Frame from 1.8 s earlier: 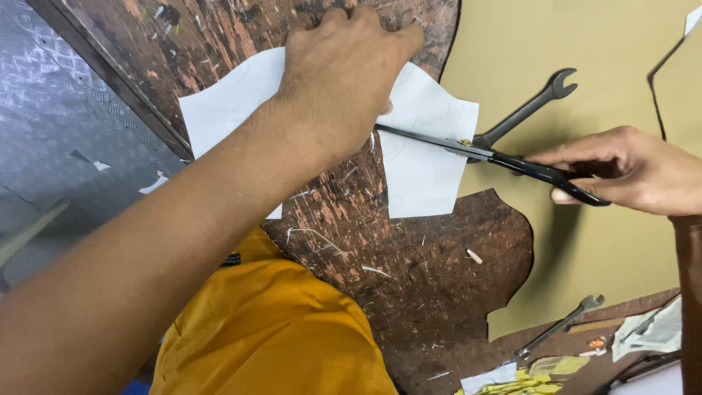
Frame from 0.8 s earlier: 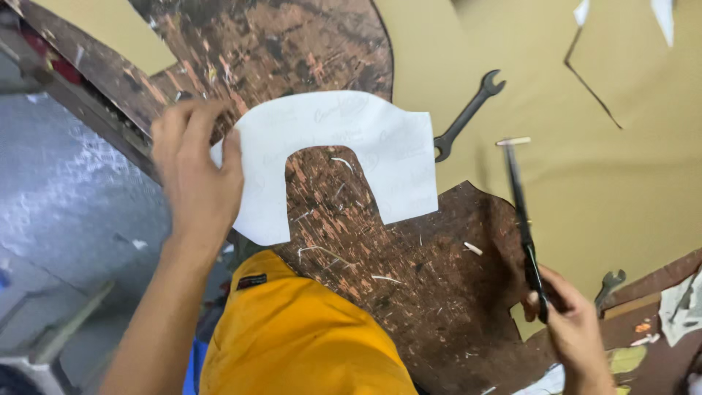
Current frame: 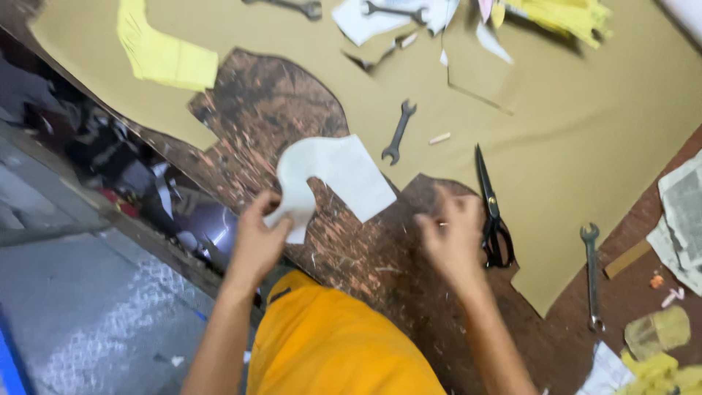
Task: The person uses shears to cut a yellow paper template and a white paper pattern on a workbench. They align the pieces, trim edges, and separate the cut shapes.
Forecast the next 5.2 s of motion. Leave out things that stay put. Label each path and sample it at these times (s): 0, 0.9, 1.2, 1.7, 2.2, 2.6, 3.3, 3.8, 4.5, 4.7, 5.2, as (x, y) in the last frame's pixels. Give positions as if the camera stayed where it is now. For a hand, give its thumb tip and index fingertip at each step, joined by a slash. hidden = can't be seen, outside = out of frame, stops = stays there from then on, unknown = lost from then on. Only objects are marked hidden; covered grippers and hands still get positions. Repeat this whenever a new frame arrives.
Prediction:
white U-shaped pattern piece: (320, 161) (307, 160) (282, 48) (294, 93) (323, 162) (316, 192) (314, 214) (307, 200) (299, 203) (298, 203) (307, 205)
left hand: (291, 218)/(286, 205) (286, 152)/(318, 112) (238, 77)/outside (254, 92)/outside (285, 147)/(307, 108) (299, 157)/(293, 156) (297, 177)/(297, 169) (274, 165)/(282, 156) (245, 195)/(254, 165) (246, 192)/(255, 164) (269, 209)/(283, 190)
right hand: (420, 217)/(439, 183) (333, 174)/(361, 117) (287, 144)/(328, 56) (313, 79)/(322, 55) (372, 152)/(403, 140) (365, 213)/(394, 197) (359, 247)/(361, 240) (332, 244)/(342, 238) (329, 246)/(349, 233) (327, 243)/(341, 226) (321, 244)/(331, 224)

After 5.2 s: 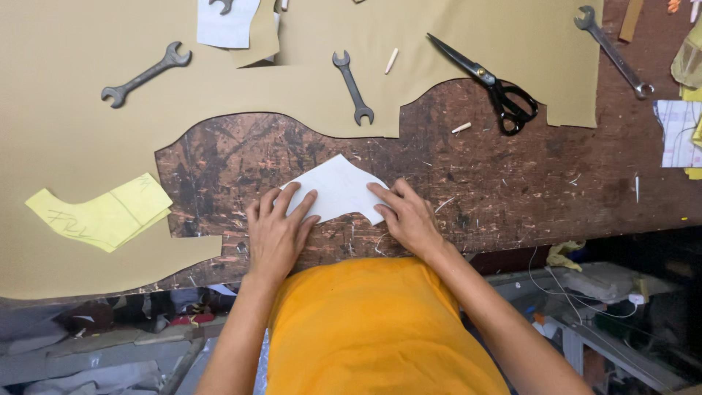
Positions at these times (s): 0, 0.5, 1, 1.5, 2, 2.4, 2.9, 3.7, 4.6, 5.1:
white U-shaped pattern piece: (338, 188) (338, 187) (323, 205) (345, 214) (343, 223) (350, 216) (353, 201) (356, 207) stops
left hand: (314, 219)/(310, 195) (313, 212)/(310, 192) (297, 207)/(300, 187) (316, 240)/(327, 229) (328, 250)/(329, 228) (327, 249)/(333, 222) (360, 224)/(348, 206) (370, 222)/(331, 204) (374, 227)/(350, 203) (341, 222)/(297, 209)
right hand: (377, 208)/(371, 185) (380, 215)/(375, 195) (353, 197)/(334, 173) (380, 230)/(365, 225) (378, 224)/(386, 190) (382, 221)/(390, 189) (386, 209)/(378, 178) (397, 211)/(390, 180) (402, 211)/(394, 187) (398, 200)/(378, 173)

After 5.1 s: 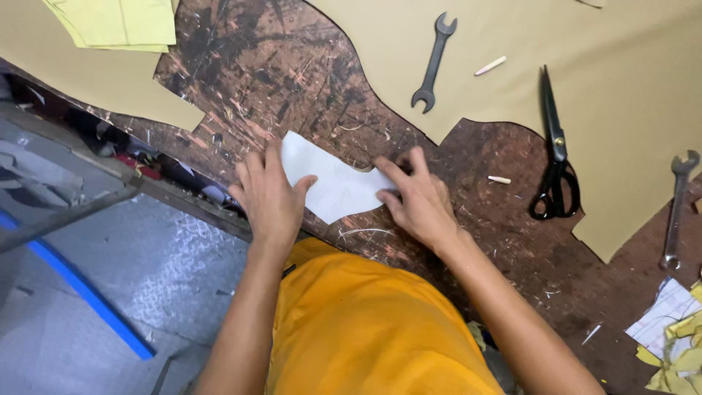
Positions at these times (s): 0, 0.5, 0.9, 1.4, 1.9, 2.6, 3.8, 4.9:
white U-shaped pattern piece: (336, 187) (352, 237) (353, 212) (338, 164) (366, 178) (379, 189) (363, 216) (357, 229)
left hand: (312, 185)/(276, 146) (309, 183)/(309, 164) (293, 173)/(286, 166) (256, 78)/(256, 46) (340, 158)/(319, 114) (326, 200)/(313, 178) (312, 213)/(294, 181) (317, 214)/(331, 167)
right hand: (379, 200)/(376, 162) (399, 250)/(390, 231) (403, 269)/(405, 258) (384, 184)/(390, 169) (440, 205)/(446, 195) (469, 180)/(506, 156) (442, 219)/(452, 192) (538, 205)/(557, 189)

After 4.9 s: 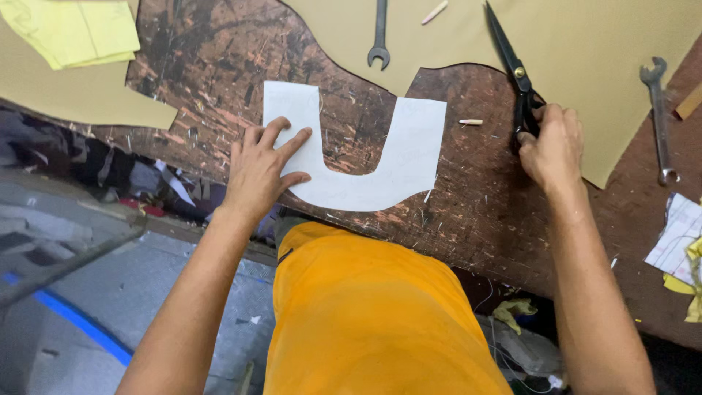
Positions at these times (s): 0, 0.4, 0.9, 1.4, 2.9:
black tailor's shears: (521, 80) (445, 152) (356, 229) (353, 226) (318, 214)
white U-shaped pattern piece: (353, 191) (353, 191) (353, 191) (349, 196) (340, 196)
right hand: (525, 139)/(540, 119) (461, 209)/(449, 215) (390, 291)/(380, 278) (385, 290)/(372, 277) (320, 278)/(329, 255)

